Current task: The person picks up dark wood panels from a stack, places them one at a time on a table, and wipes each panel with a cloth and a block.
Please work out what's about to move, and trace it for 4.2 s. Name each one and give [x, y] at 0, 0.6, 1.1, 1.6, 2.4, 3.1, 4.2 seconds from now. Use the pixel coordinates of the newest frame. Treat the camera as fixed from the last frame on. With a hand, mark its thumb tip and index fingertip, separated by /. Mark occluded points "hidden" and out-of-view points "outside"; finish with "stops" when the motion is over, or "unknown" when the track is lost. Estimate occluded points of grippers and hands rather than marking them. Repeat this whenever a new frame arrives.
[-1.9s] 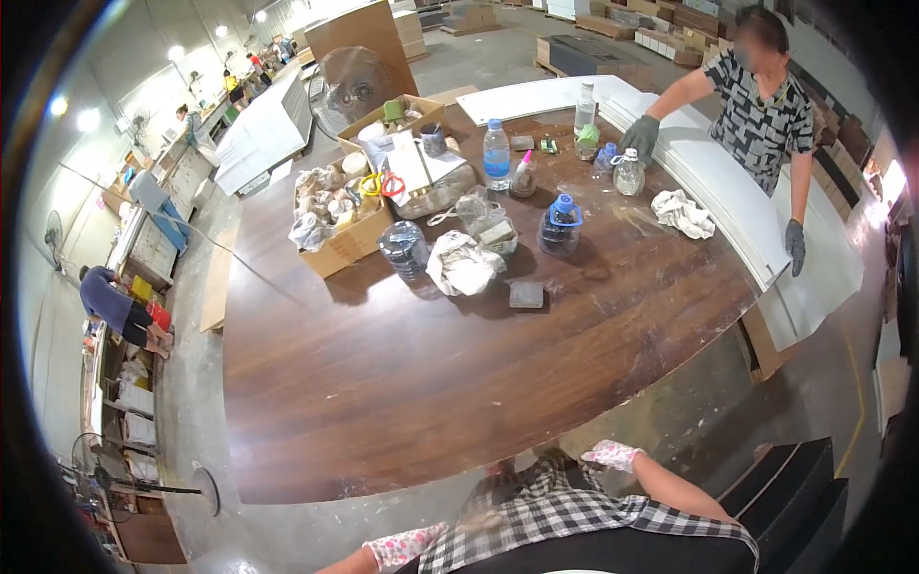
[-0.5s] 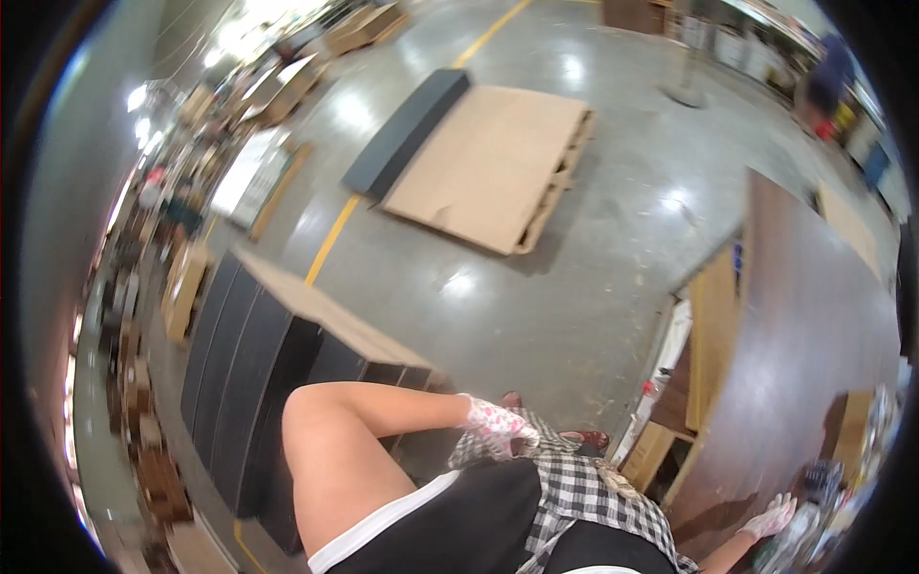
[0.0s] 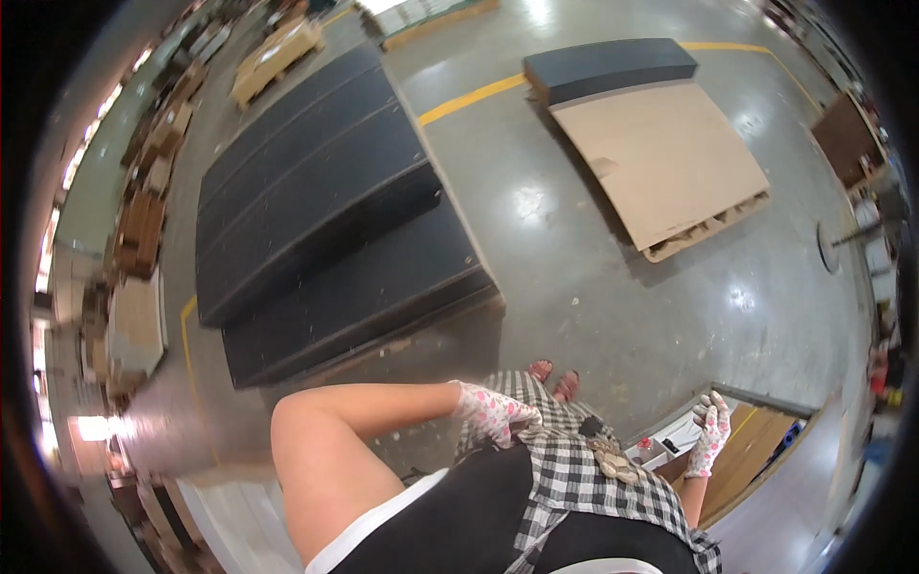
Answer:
bundle of dark wood panels: [359, 294] [359, 294] [359, 294] [359, 294] [375, 296] [380, 307] [345, 338]
left hand: [502, 440]/[532, 428] [415, 461]/[440, 434] [353, 430]/[370, 417] [335, 392]/[345, 392] [316, 350]/[340, 348] [309, 350]/[333, 354] [336, 398]/[322, 396]
right hand: [713, 403]/[716, 389] [549, 284]/[542, 276] [508, 257]/[523, 241] [481, 250]/[506, 250] [487, 261]/[501, 265] [482, 291]/[497, 290] [343, 291]/[357, 274]

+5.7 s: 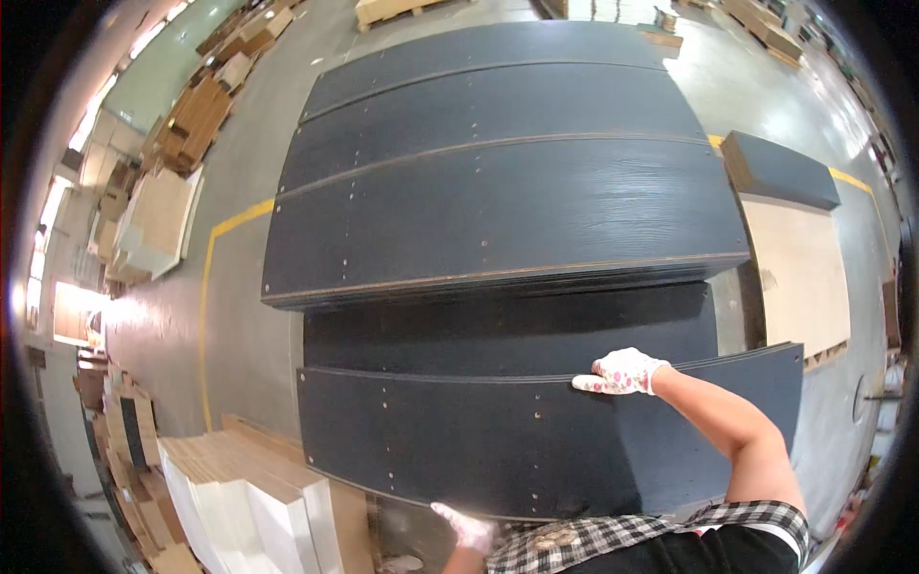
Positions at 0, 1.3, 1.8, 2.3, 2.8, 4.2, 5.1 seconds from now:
bundle of dark wood panels: [534, 442] [778, 570] outside outside outside outside outside
right hand: [580, 383]/[608, 382] [824, 525]/[810, 528] unknown

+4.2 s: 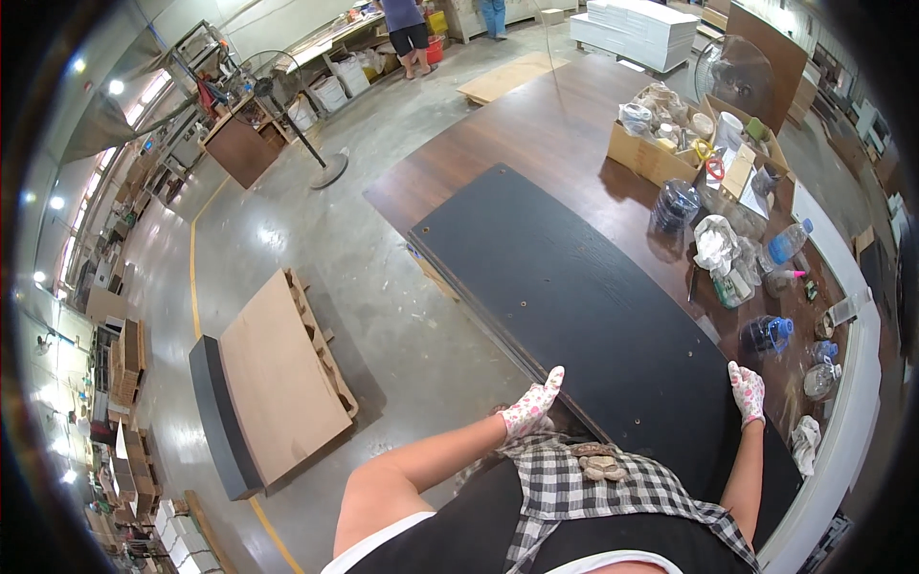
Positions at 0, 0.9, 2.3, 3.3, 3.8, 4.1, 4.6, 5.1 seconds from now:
bundle of dark wood panels: [610, 327] [251, 442] stops
left hand: [561, 371]/[544, 390] [442, 455]/[447, 453] outside outside outside outside outside outside
right hand: [731, 363]/[736, 383] [571, 293]/[571, 269] [343, 570]/[343, 549] outside outside outside outside outside

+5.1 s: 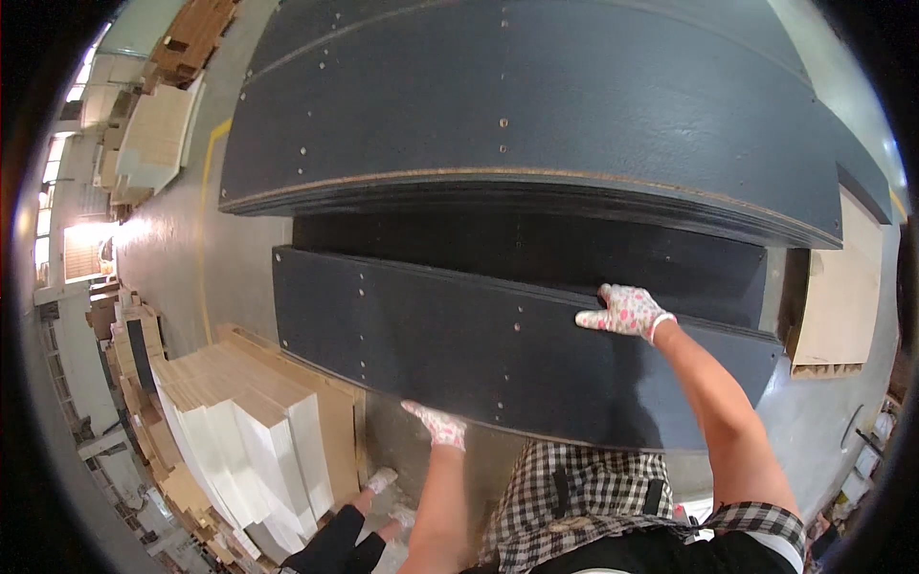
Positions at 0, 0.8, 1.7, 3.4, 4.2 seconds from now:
bundle of dark wood panels: [510, 356] [622, 509] hidden outside outside
right hand: [580, 322]/[607, 300] [632, 470]/[692, 430] unknown

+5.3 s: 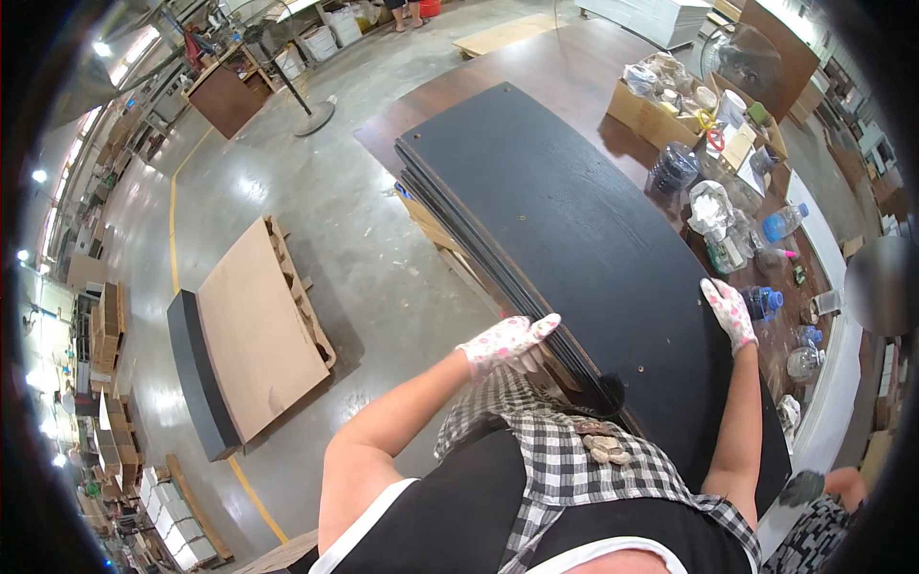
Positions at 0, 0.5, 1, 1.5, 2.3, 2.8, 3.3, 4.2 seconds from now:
bundle of dark wood panels: [603, 280] [597, 268] [651, 304] [655, 328] [687, 387] [689, 392] [727, 420] [735, 419]
left hand: [553, 324]/[535, 355] [406, 123]/[404, 123] [487, 140]/[478, 161] [477, 144]/[464, 139] [651, 224]/[636, 215] [687, 231]/[659, 217] [778, 340]/[775, 329] [782, 343]/[777, 323]
right hand: [708, 285]/[709, 292] [703, 261]/[705, 283] [728, 279]/[726, 300] [728, 289]/[727, 322] [726, 281]/[719, 310] [769, 381]/[784, 373] [722, 487]/[686, 485] [717, 488]/[688, 484]

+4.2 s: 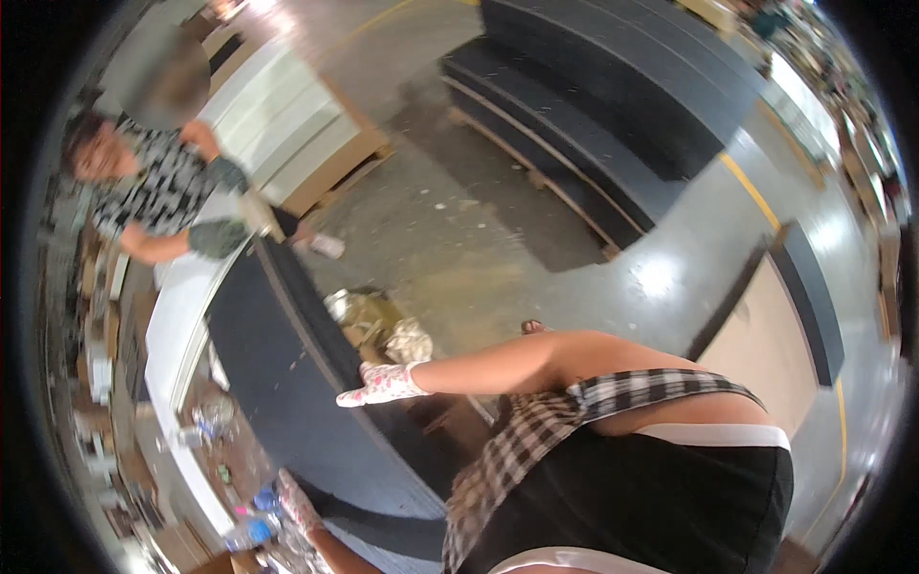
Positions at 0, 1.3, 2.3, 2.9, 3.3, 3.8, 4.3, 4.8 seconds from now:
bundle of dark wood panels: [323, 423] hidden hidden hidden hidden hidden hidden [763, 482]
bundle of dark wood panels: [567, 129] [591, 121] [562, 154] [554, 138] [559, 134] [583, 129] [598, 146] [658, 163]
left hand: [276, 470]/[279, 476] [532, 162]/[530, 176] [493, 198]/[513, 192] [475, 176]/[483, 168] [492, 128]/[495, 154] [482, 156]/[500, 177] [507, 109]/[525, 132] unknown
right hand: [345, 401]/[368, 369] [671, 216]/[673, 229] [633, 167]/[637, 166] [614, 157]/[620, 162] [610, 151]/[621, 167] [635, 152]/[649, 178] [644, 111]/[665, 146] [708, 119]/[729, 163]

